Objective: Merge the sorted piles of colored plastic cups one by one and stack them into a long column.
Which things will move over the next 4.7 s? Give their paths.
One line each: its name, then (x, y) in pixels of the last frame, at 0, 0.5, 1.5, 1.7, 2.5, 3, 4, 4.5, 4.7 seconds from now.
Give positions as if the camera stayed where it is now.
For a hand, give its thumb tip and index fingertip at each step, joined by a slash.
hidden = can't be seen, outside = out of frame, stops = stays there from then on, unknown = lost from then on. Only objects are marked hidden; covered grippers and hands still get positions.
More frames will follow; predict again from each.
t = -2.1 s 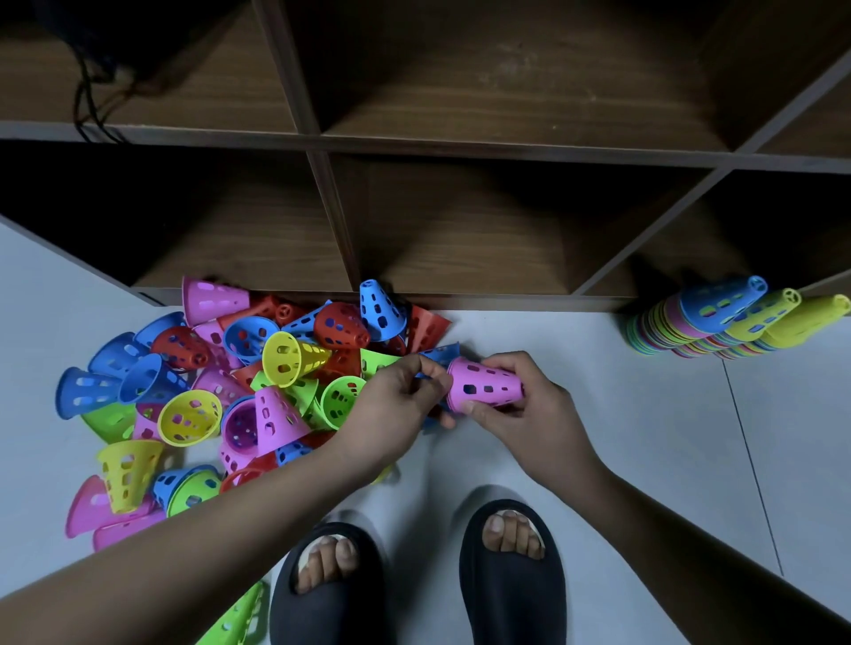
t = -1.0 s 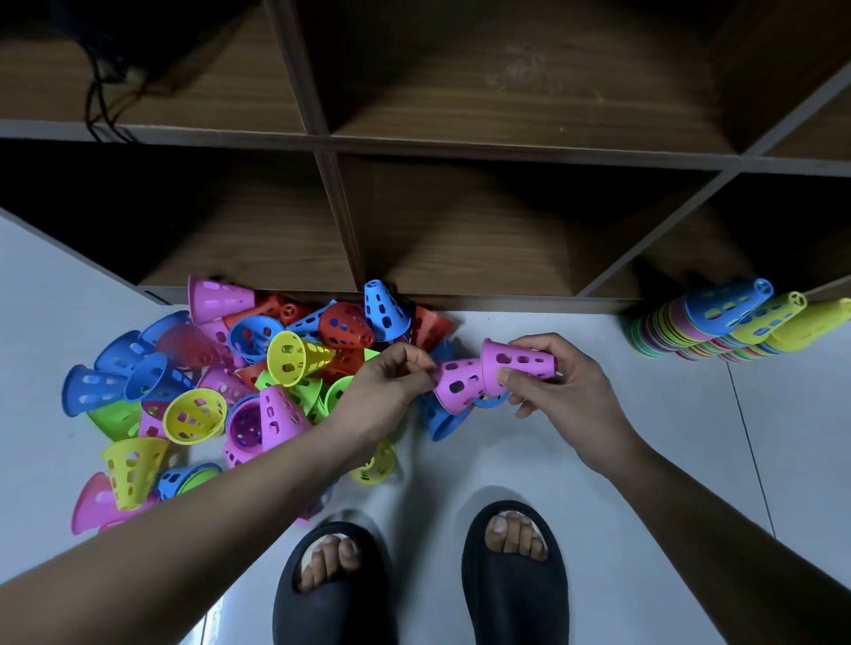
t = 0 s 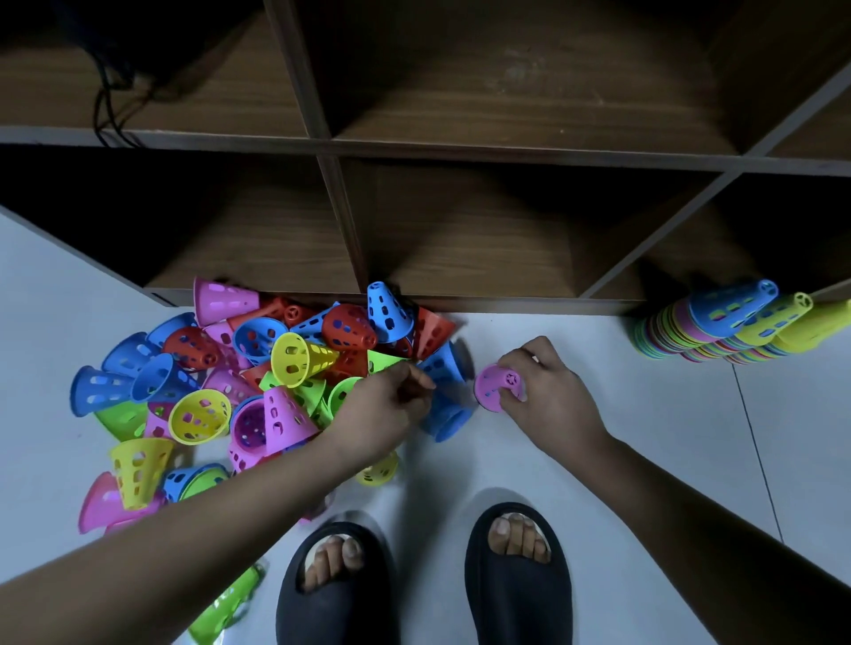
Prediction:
blue perforated cup: (448, 416) (448, 416) (492, 374) (506, 382) (495, 387) (495, 387) (495, 387) hidden hidden
green perforated cup: (344, 395) (344, 395) (429, 398) (443, 393) (487, 374) (480, 339) (474, 330) (503, 360) (510, 380)
blue perforated cup: (443, 364) (443, 364) (443, 364) (443, 364) (443, 364) (443, 364) (443, 364) (468, 380) (484, 374)
left hand: (420, 401)/(430, 388) (373, 444)/(388, 418) (403, 401)/(400, 366) (404, 387)/(410, 373) (456, 376)/(455, 366) (454, 401)/(470, 381) (435, 370)/(444, 362) (431, 375)/(431, 383) (446, 370)/(446, 381)
right hand: (509, 394)/(507, 373) (451, 460)/(432, 419) (528, 379)/(523, 370) (537, 386)/(531, 386) (496, 436)/(490, 438) (479, 418)/(483, 432) (501, 336)/(494, 328) (529, 368)/(530, 363) (530, 391)/(529, 383)

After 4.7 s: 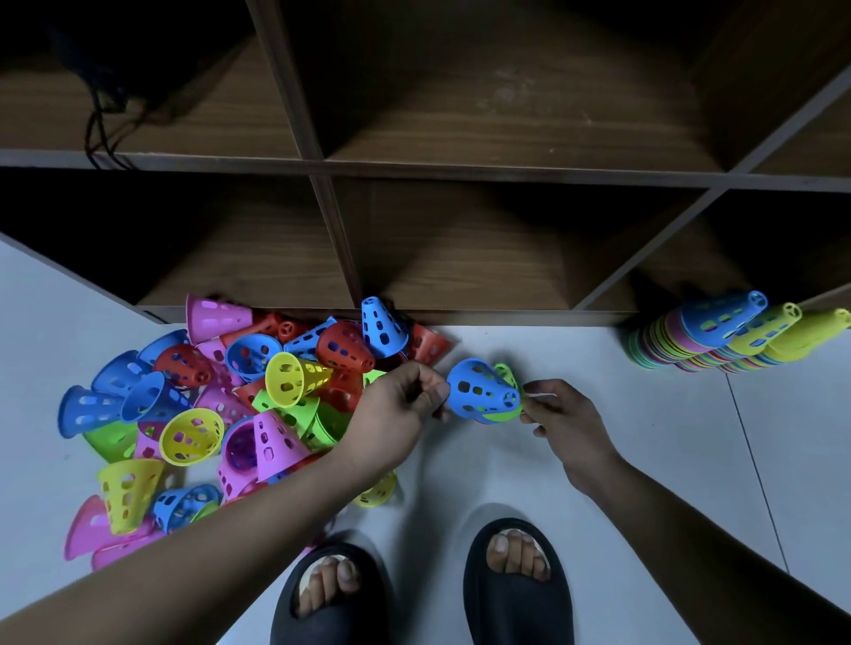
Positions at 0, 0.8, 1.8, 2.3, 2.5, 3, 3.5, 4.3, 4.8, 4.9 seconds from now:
blue perforated cup: (479, 391) (470, 408) (443, 423) (443, 423) (443, 423) (443, 423) hidden hidden hidden hidden
red perforated cup: (427, 344) (427, 344) (425, 347) (431, 359) (445, 365) (465, 402) (452, 434) hidden hidden hidden
green perforated cup: (378, 385) (378, 385) (389, 384) (385, 410) (389, 408) (410, 385) (434, 390) (445, 424) stops
left hand: (441, 385)/(441, 396) (430, 399)/(435, 401) (383, 401)/(395, 363) (385, 395)/(392, 383) (386, 400)/(395, 387) (370, 382)/(374, 391) (393, 392)/(404, 403) (385, 387)/(389, 385) (341, 334)/(341, 316) (340, 334)/(338, 317)
right hand: (525, 405)/(524, 396) (492, 429)/(478, 410) (461, 362)/(435, 351) (464, 365)/(458, 362) (481, 365)/(486, 354) (502, 404)/(490, 403) (487, 431)/(481, 433) (482, 401)/(475, 402) (435, 356)/(420, 342) (433, 354)/(417, 336)

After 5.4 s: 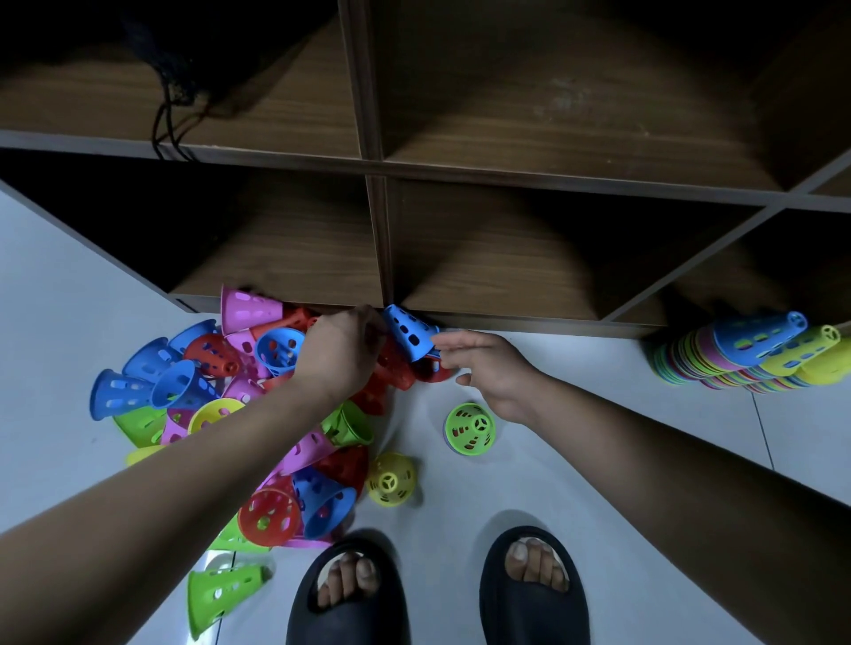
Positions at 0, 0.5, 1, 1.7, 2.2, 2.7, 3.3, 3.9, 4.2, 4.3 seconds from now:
blue perforated cup: (412, 332) (468, 358) (475, 443) (492, 414) hidden hidden hidden hidden hidden hidden
red perforated cup: (392, 360) (415, 357) (458, 398) (469, 426) (399, 433) stops
nested blue and red cups: hidden hidden (414, 351) (414, 351) (414, 351) (414, 351) (414, 351) (411, 352) (432, 352) (436, 355)
pink perforated cup: (307, 451) (307, 451) (307, 451) (307, 451) (307, 451) (307, 451) (307, 451) (288, 451) (295, 446) (297, 446)
left hand: (377, 329)/(382, 324) (375, 339)/(379, 337) (420, 389)/(422, 381) (432, 414)/(437, 406) (434, 412)/(435, 405) (359, 469)/(357, 463) (303, 470)/(300, 460) (323, 445)/(275, 415) (341, 453)/(285, 416) (340, 455)/(289, 419)
right hand: (443, 359)/(432, 343) (493, 363)/(499, 360) (507, 449)/(502, 441) (502, 443)/(498, 436) (506, 440)/(503, 435) (476, 454)/(468, 423) (443, 400)/(423, 368) (421, 381)/(402, 337) (446, 382)/(436, 351) (451, 371)/(444, 350)

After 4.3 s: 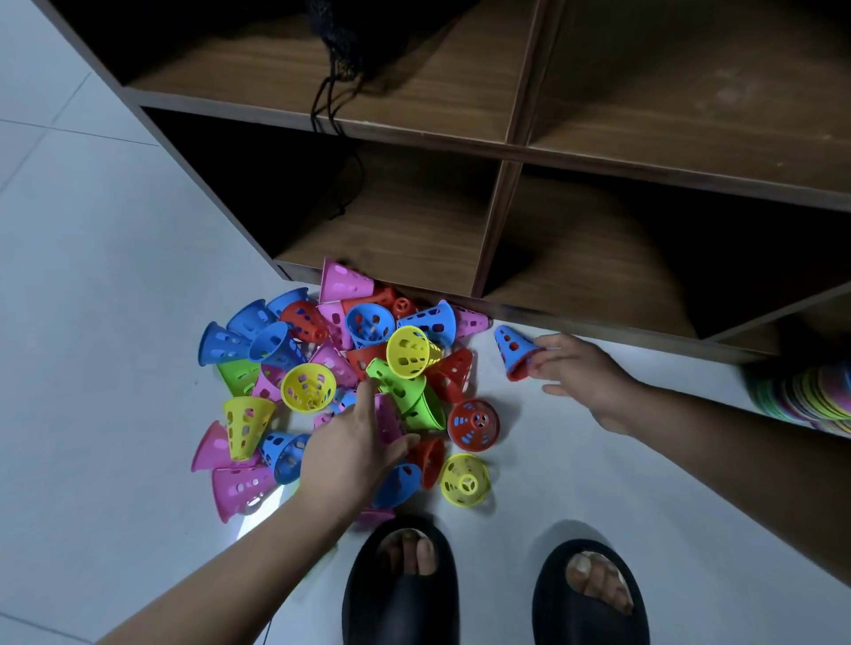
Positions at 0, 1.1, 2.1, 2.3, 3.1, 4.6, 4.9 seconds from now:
nested blue and red cups: (517, 352) (481, 439) hidden hidden hidden hidden hidden
pink perforated cup: (386, 419) (479, 395) (477, 423) (477, 423) (477, 423) hidden hidden
yellow perforated cup: (464, 479) (464, 479) (470, 482) (485, 487) (497, 489) (486, 424) (486, 424)
blue perforated cup: (398, 484) hidden (404, 480) (407, 484) (422, 487) (492, 476) (509, 483)
left hand: (416, 434)/(372, 393) (481, 402)/(462, 364) (408, 459)/(401, 448) (418, 474)/(414, 446) (411, 509)/(420, 456) (453, 455)/(453, 454) (472, 466)/(472, 459)
right hand: (533, 370)/(528, 348) (508, 434)/(508, 416) (513, 536)/(471, 504) (527, 529)/(486, 506) (533, 513)/(503, 483) (512, 470)/(507, 459) (524, 445)/(505, 463)

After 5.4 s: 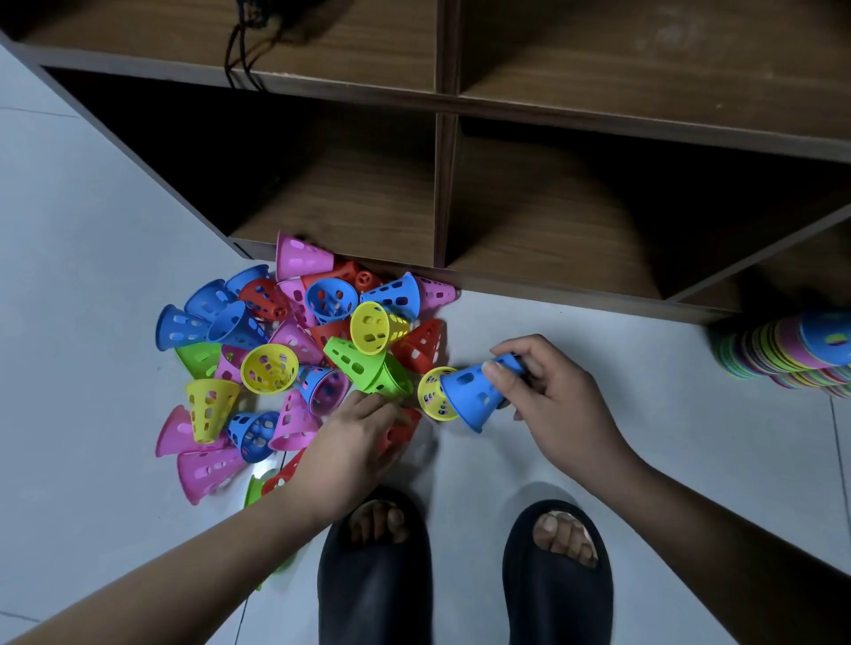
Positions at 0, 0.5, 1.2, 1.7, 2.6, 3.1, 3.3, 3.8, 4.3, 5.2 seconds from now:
blue perforated cup: (480, 390) (442, 392) (432, 400) (432, 400) hidden hidden hidden hidden hidden hidden
red perforated cup: (399, 430) (406, 418) (449, 370) (449, 388) (449, 388) (470, 364) (491, 350) (500, 336) (500, 336) hidden
red perforated cup: (420, 346) (420, 346) (420, 346) (420, 346) (420, 346) (420, 346) (420, 346) (427, 330) (420, 350) (517, 344)
yellow perforated cup: (375, 327) (375, 327) (375, 327) (375, 327) (375, 327) (384, 328) (390, 334) (402, 335) (406, 358) (495, 310)
left hand: (403, 443)/(408, 424) (386, 413)/(385, 400) (408, 367)/(408, 362) (399, 384)/(401, 371) (404, 393)/(405, 387) (396, 379)/(400, 356) (391, 377)/(393, 350) (415, 396)/(420, 374) (383, 359)/(394, 348) (452, 303)/(455, 298)
right hand: (493, 367)/(496, 362) (461, 404)/(466, 375) (477, 419)/(474, 404) (447, 465)/(429, 432) (437, 464)/(422, 414) (457, 427)/(445, 367) (462, 409)/(464, 346) (439, 377)/(445, 324) (468, 350)/(458, 341) (545, 351)/(541, 347)

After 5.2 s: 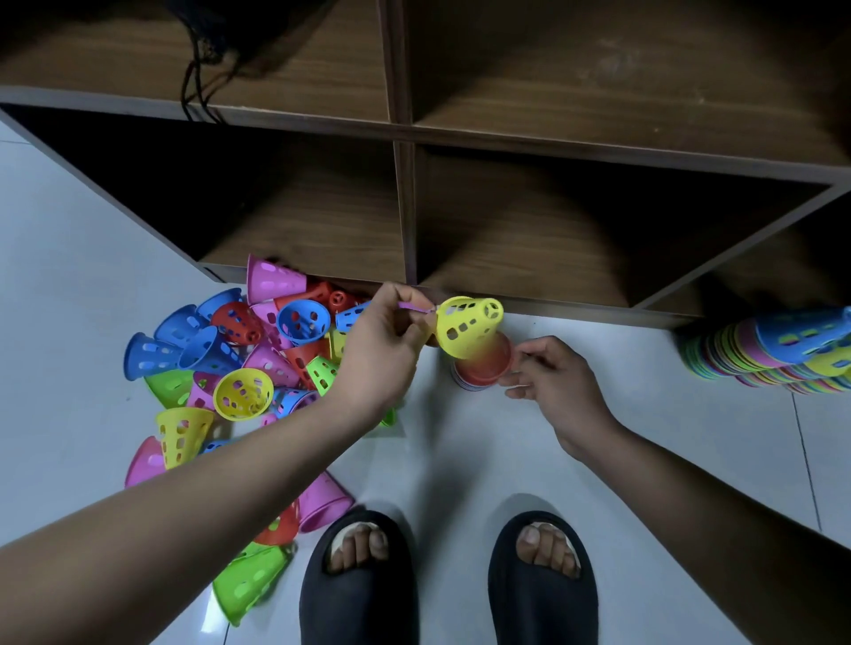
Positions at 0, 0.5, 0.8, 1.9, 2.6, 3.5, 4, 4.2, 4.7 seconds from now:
yellow perforated cup: (467, 326) (483, 352) (472, 357) (472, 357) hidden hidden hidden hidden hidden
green perforated cup: (323, 374) (323, 374) (339, 379) (395, 400) (474, 346) hidden hidden hidden hidden
blue perforated cup: (303, 322) (303, 322) (303, 322) (319, 344) (404, 326) (475, 357) stops
left hand: (425, 320)/(427, 315) (435, 341)/(433, 332) (381, 350)/(383, 343) (291, 350)/(305, 337) (366, 316)/(370, 306) (415, 355)/(427, 344) (333, 387)/(329, 375) (310, 381)/(303, 363) (300, 367)/(288, 340)
right hand: (520, 362)/(516, 359) (492, 403)/(489, 401) (455, 420)/(451, 419) (416, 397)/(414, 395) (507, 352)/(507, 339) (481, 428)/(477, 425) (426, 439)/(416, 418) (395, 443)/(367, 402) (410, 443)/(383, 436)

